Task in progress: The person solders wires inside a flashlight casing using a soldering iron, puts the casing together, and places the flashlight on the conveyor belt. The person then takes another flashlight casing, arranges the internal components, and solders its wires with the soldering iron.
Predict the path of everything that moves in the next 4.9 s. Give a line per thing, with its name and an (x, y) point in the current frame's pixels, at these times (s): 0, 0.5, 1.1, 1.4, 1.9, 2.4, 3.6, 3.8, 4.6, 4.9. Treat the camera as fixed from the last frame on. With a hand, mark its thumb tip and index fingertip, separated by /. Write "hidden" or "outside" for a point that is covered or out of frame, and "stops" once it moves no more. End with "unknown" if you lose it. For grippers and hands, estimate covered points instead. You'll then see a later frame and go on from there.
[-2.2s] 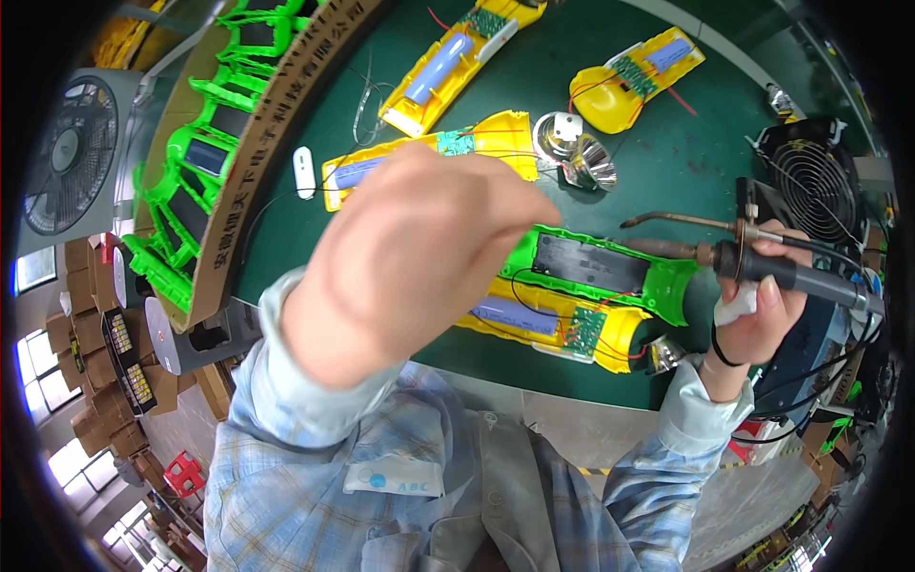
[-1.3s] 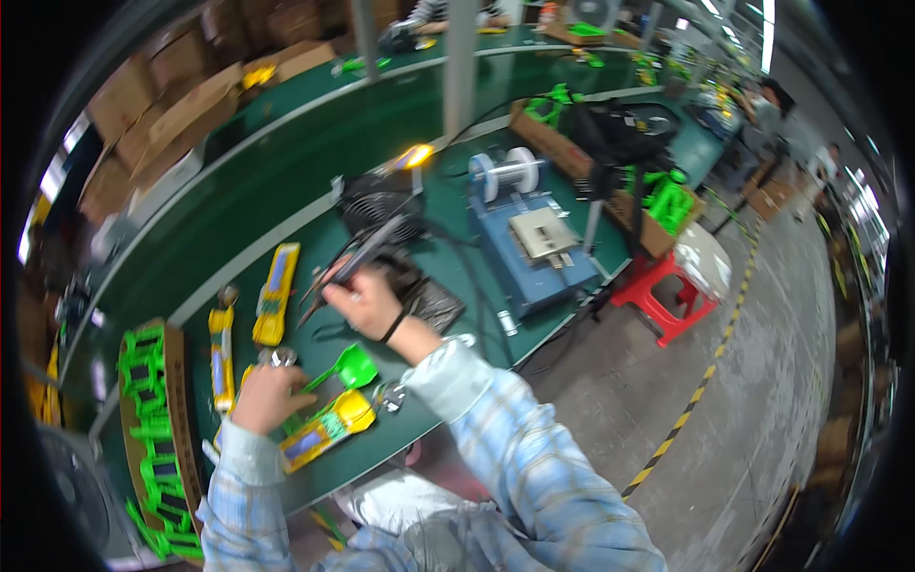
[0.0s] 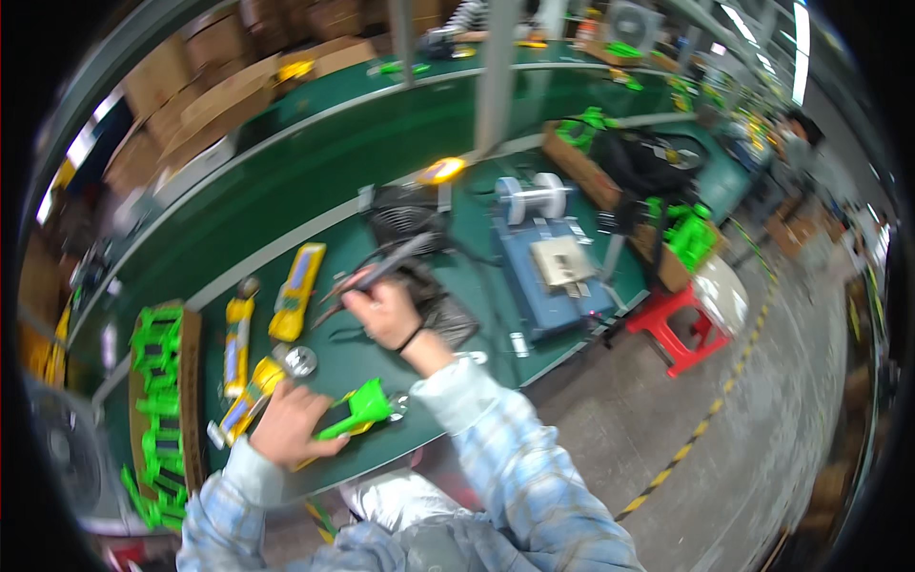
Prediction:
soldering iron: (372, 275) (391, 292) (382, 301) (382, 301) (379, 303) (391, 292) (444, 268) (429, 271) (418, 278) (416, 290)
green flashlight casing half: (343, 415) (251, 184) (282, 185) (281, 184) (283, 196) (277, 209) stops
yellow flashlight casing half with battery and reflector: (347, 432) (251, 232) (284, 212) (284, 211) (283, 215) stops
yellow flashlight casing half with battery and reflector: (297, 292) (297, 292) (297, 292) (297, 292) (297, 292) (309, 284) (315, 404) (340, 393) (328, 388) (329, 383)
left hand: (343, 444)/(327, 409) (263, 196)/(252, 196) (295, 199)/(279, 191) (292, 191)/(278, 190) (288, 185)/(272, 176) (320, 296)/(289, 288) (312, 404)/(299, 384) (368, 438)/(330, 422) (335, 393)/(331, 385) (339, 399)/(332, 391)
right hand: (350, 296)/(350, 293) (380, 301)/(380, 289) (370, 313)/(371, 299) (369, 313)/(369, 300) (368, 313)/(367, 301) (384, 300)/(384, 288) (444, 270)/(444, 249) (429, 272)/(430, 251) (423, 276)/(420, 260) (425, 287)/(413, 274)

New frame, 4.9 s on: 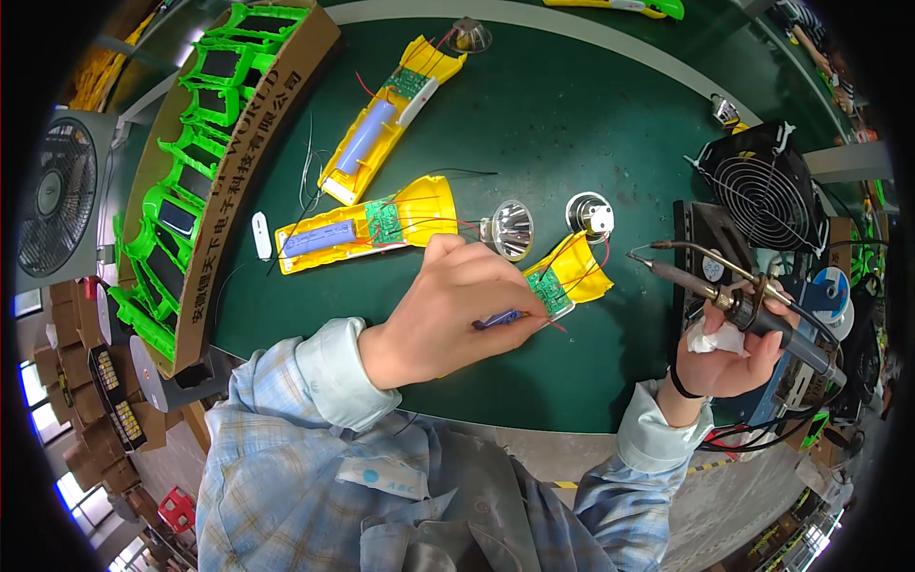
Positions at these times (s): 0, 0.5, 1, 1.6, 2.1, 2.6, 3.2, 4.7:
soldering iron: (758, 317) (726, 321) (710, 317) (695, 316) (702, 315) (698, 318) (693, 315) (699, 320)
yellow flashlight casing half with battery and reflector: (532, 297) (538, 301) (539, 299) (540, 297) (544, 299) (544, 300) (545, 300) (550, 303)
left hand: (526, 328)/(533, 318) (519, 329)/(524, 315) (517, 320)/(527, 312) (510, 311)/(520, 309) stops
right hand: (776, 340)/(769, 295) (748, 332)/(727, 304) (724, 325)/(716, 301) (709, 324)/(697, 303) (720, 320)/(709, 302) (712, 327)/(700, 308) (708, 324)/(699, 303) (714, 329)/(713, 304)

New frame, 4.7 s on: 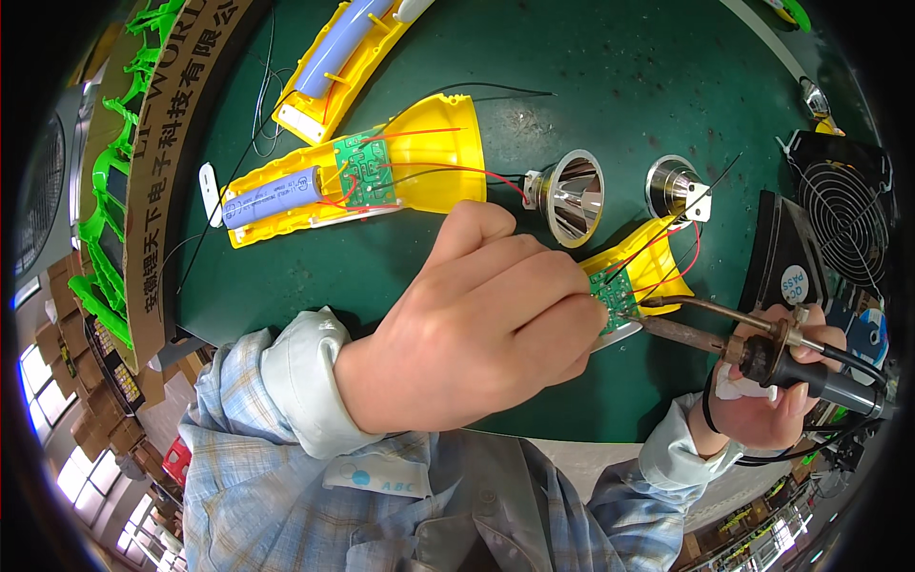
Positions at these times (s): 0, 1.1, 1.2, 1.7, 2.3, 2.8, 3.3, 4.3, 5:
soldering iron: (779, 366) (802, 353) (800, 354) (802, 353) (801, 352) (804, 351) (804, 350) (824, 370) (804, 384)
yellow flashlight casing half with battery and reflector: (599, 297) (561, 305) (590, 294) (590, 294) (590, 294) (590, 294) (608, 297) (588, 344) (590, 343)
left hand: (551, 313)/(582, 317) (432, 411)/(453, 407) (463, 412)/(480, 400) (509, 357)/(537, 349) (465, 377)/(489, 377) (550, 423)/(570, 381) (559, 409)/(582, 379) (555, 387)/(572, 382) (559, 403)/(590, 386)
right hand: (797, 391)/(793, 346) (822, 381)/(820, 326) (822, 379)/(821, 324) (826, 379)/(820, 324) (821, 376)/(820, 323) (827, 374)/(824, 319) (824, 374)/(821, 319) (834, 411)/(843, 355) (818, 419)/(825, 376)

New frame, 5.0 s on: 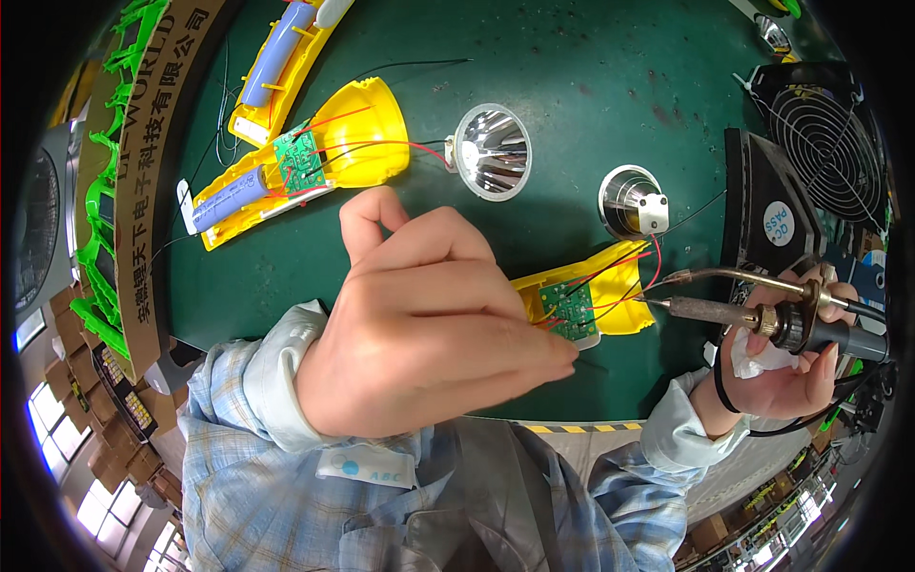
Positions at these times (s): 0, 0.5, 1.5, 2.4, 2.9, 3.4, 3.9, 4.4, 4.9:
soldering iron: (808, 332) (773, 344) (751, 336) (753, 343) (753, 343) (763, 354) (751, 351) (753, 344) (755, 345)
left hand: (521, 374)/(545, 350) (514, 335)/(530, 338) (498, 344)/(525, 343) (499, 336)/(526, 339) (504, 333)/(527, 335) (510, 331)/(530, 334) unknown
right hand: (830, 371)/(831, 320) (802, 371)/(793, 323) (783, 359)/(763, 313) (779, 391)/(766, 325) (783, 389)/(765, 325) (790, 393)/(773, 333) (783, 392)/(765, 331) (787, 387)/(767, 324) (789, 378)/(767, 323)

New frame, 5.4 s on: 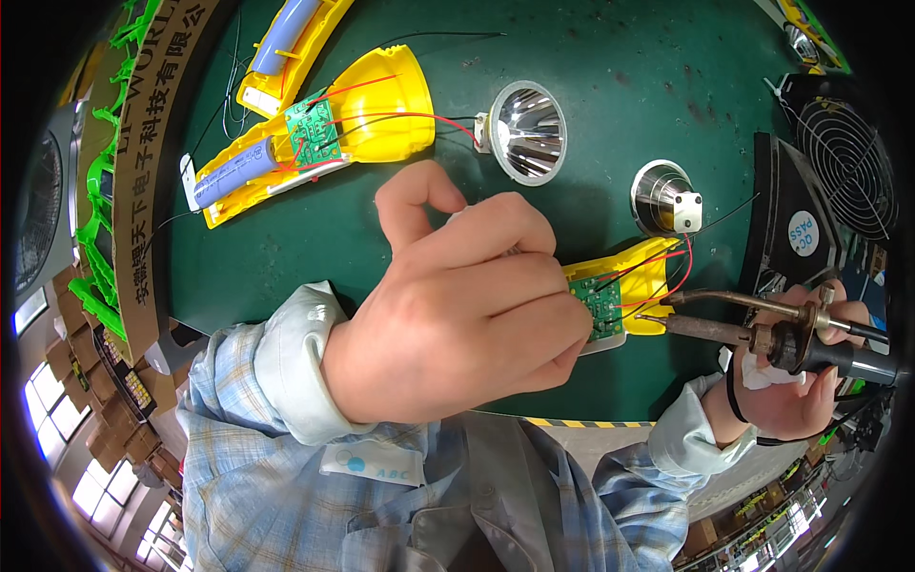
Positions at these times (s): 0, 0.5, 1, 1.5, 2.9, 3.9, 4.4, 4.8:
soldering iron: (806, 350) (775, 388) (813, 324) (839, 290) (838, 308) (842, 332) (845, 328) (845, 323)
yellow flashlight casing half with battery and reflector: (583, 302) (584, 293) (483, 481) stops
green flashlight casing half: hidden hidden hidden hidden (493, 179) (555, 183) (511, 175) (511, 175)
left hand: (530, 321)/(551, 329) (534, 320)/(557, 326) (539, 358)/(578, 334) (384, 394)/(349, 366) (350, 194)/(329, 218) (529, 217)/(548, 203) (602, 282)/(598, 243) (584, 316)/(581, 279)
right hand: (834, 378)/(829, 340) (776, 450)/(793, 379) (845, 364)/(828, 309) (857, 324)/(852, 279) (858, 329)/(851, 281) (861, 366)/(858, 321) (859, 360)/(860, 317) (858, 355)/(857, 310)

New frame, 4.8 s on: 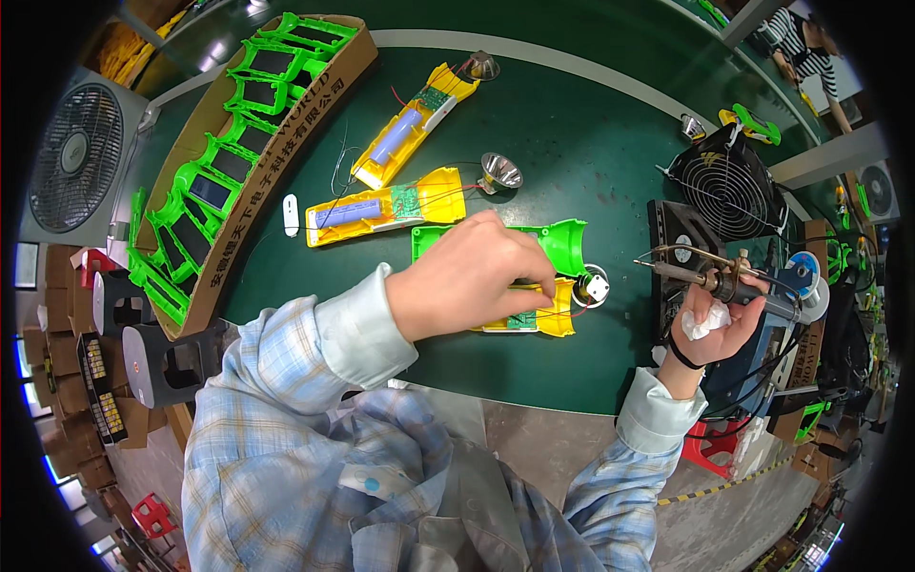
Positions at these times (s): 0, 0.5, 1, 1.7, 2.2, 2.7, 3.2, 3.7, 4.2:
soldering iron: (736, 289) (744, 299) (761, 312) (752, 309) (733, 259) (698, 267) (719, 272) (712, 291) (662, 305)
green flashlight casing half: (522, 243) (522, 243) (522, 243) (522, 243) (522, 243) (522, 243) (517, 230) (519, 230) (508, 230)
left hand: (540, 305)/(538, 289) (579, 315)/(567, 290) (605, 307)/(605, 277) (540, 304)/(530, 286) (503, 302)/(503, 294) (508, 320)/(504, 314) (508, 312)/(509, 303) (492, 311)/(508, 301) (493, 310)/(505, 303)
right hand: (760, 304)/(743, 275) (772, 316)/(756, 284) (785, 337)/(776, 304) (777, 330)/(768, 298) (763, 277)/(744, 249) (725, 280)/(713, 253) (752, 286)/(724, 252) (746, 303)/(720, 279) (689, 320)/(676, 299)

